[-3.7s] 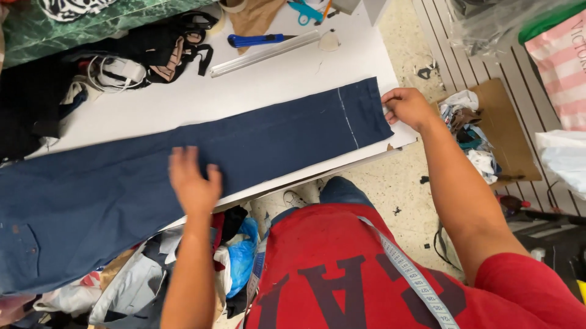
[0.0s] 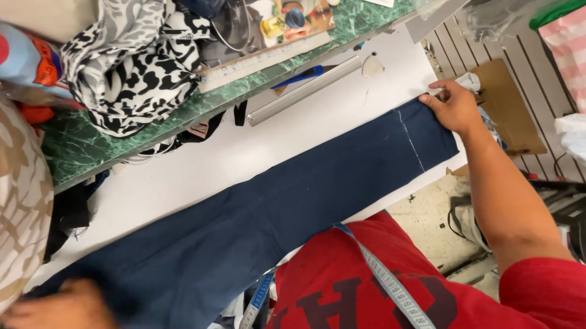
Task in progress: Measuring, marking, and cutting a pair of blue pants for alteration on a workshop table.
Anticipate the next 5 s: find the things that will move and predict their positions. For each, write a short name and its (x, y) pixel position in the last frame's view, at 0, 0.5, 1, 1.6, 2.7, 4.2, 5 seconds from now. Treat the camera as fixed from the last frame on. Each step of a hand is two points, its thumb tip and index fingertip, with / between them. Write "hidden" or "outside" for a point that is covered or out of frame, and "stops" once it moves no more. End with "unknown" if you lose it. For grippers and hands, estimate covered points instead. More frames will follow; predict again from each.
navy blue pants: (238, 228) (233, 229) (235, 224) (240, 221) (239, 217) (264, 211) (264, 211)
left hand: (67, 289)/(11, 304) (234, 191)/(229, 186) (232, 181)/(219, 181) (239, 183)/(222, 181) (303, 191)/(293, 166) (429, 164)/(419, 141) (417, 140)/(419, 118)
right hand: (422, 97)/(431, 89) (465, 124)/(467, 112) (412, 98)/(422, 92) (421, 95)/(430, 93) (405, 121)/(415, 92) (416, 127)/(410, 97) (437, 112)/(434, 108)

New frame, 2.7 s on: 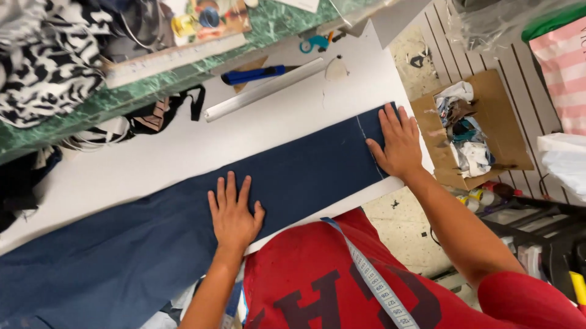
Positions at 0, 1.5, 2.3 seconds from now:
navy blue pants: (188, 224) (215, 220) (215, 220)
left hand: (258, 202)/(249, 177) (387, 186)/(380, 161) (376, 160)/(379, 138)
right hand: (367, 140)/(380, 111) (375, 148)/(371, 117) (401, 134)/(397, 130)

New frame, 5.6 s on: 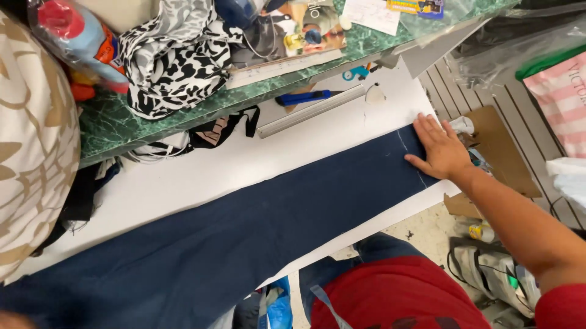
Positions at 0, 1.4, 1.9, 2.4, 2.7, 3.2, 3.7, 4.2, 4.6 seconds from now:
navy blue pants: (224, 238) (404, 202) (400, 209) (400, 212) (394, 213) (393, 215) (394, 213) (383, 205) (380, 197)
blue measuring tape: (328, 306) (535, 207) (551, 212) (552, 210) (545, 206) stops
left hand: (20, 295)/(35, 294) (445, 184)/(441, 171) (436, 201)/(432, 190) (428, 200)/(427, 186) (430, 199)/(431, 185) (437, 193)/(438, 180) (447, 190)/(445, 171) (433, 171)/(436, 152) (430, 168)/(431, 149)
right hand: (409, 153)/(418, 117) (437, 137)/(430, 124) (460, 174)/(452, 171) (462, 160)/(462, 164) (463, 159)/(464, 164) (466, 170)/(463, 167) (429, 146)/(426, 130) (425, 128)/(427, 123) (427, 130)/(429, 127)

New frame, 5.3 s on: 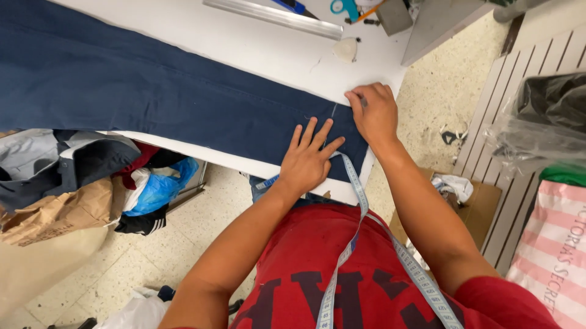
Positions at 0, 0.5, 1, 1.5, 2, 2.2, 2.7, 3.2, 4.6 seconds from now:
navy blue pants: (165, 91) (161, 98) (153, 110) stops
blue measuring tape: (357, 233) (357, 233) (357, 233) (365, 222) (369, 214) (386, 217) (351, 201) (382, 211) (370, 204)
left hand: (327, 157)/(344, 138) (331, 143)/(340, 114) (333, 146)/(343, 117) (345, 153)/(351, 141) (342, 144)/(340, 121) (343, 170)/(345, 143) (351, 202)/(367, 179) (368, 165)/(362, 131) (371, 163)/(358, 126)
right hand: (347, 96)/(353, 97) (355, 115)/(362, 109) (342, 147)/(351, 116) (346, 161)/(345, 135) (369, 131)/(364, 136) (365, 121)/(365, 130) (368, 131)/(364, 116) (368, 121)/(373, 139) (358, 81)/(365, 74)

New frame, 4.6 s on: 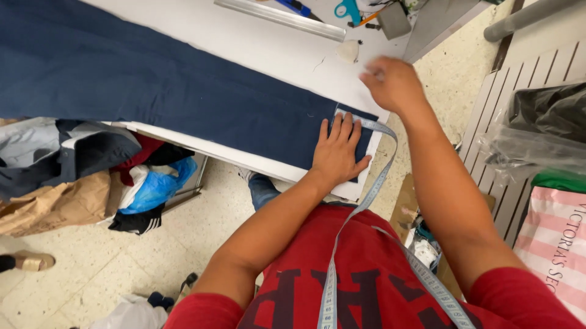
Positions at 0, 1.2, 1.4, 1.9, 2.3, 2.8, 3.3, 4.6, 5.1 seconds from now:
blue measuring tape: (371, 196) (375, 196) (376, 196) (381, 191) (376, 203) (382, 214) (379, 214) (333, 238) (322, 249)
white tailor's chalk: (348, 51) (366, 111) (366, 109) (389, 131) (383, 180) (379, 196) (376, 197) (355, 166) (352, 171)
left hand: (371, 158)/(359, 123) (368, 159)/(362, 131) (368, 160)/(363, 131) (370, 160)/(366, 127) (340, 198)/(347, 186) (338, 198)/(345, 182) (334, 198)/(343, 182) (325, 203)/(345, 181) (331, 194)/(341, 184)
right hand: (360, 78)/(366, 73) (364, 113)/(371, 109) (367, 107)/(375, 103) (373, 125)/(381, 125) (369, 162)/(366, 171) (365, 182)/(363, 190) (365, 182)/(361, 189) (352, 171)/(359, 167) (345, 173)/(352, 170)

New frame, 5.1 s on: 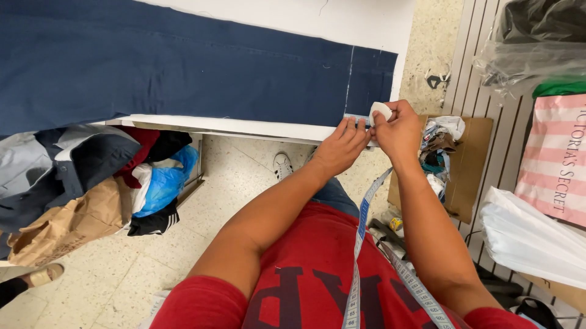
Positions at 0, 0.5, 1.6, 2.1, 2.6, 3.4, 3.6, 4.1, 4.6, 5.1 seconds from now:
blue measuring tape: (368, 196) (364, 192) (275, 201) stops
white tailor's chalk: (380, 111) (381, 101) outside outside stops
silver metal ruler: outside outside outside outside (357, 90) (387, 92) (390, 91) (391, 85) (385, 82) (378, 79)
left hand: (361, 141)/(370, 129) (367, 140)/(369, 129) (214, 250)/(212, 255) (229, 228)/(229, 216) (234, 118)/(237, 106) (375, 104)/(380, 67) (376, 101)/(377, 61) (376, 102)/(378, 60) (374, 105)/(376, 61) (368, 115)/(372, 60)
right hand: (375, 115)/(381, 110) (380, 103)/(387, 99) (364, 0)/outside outside (353, 143)/(368, 115) (358, 172)/(369, 139) (362, 172)/(371, 139) (360, 167)/(370, 137) (360, 160)/(368, 133) (375, 109)/(383, 92)

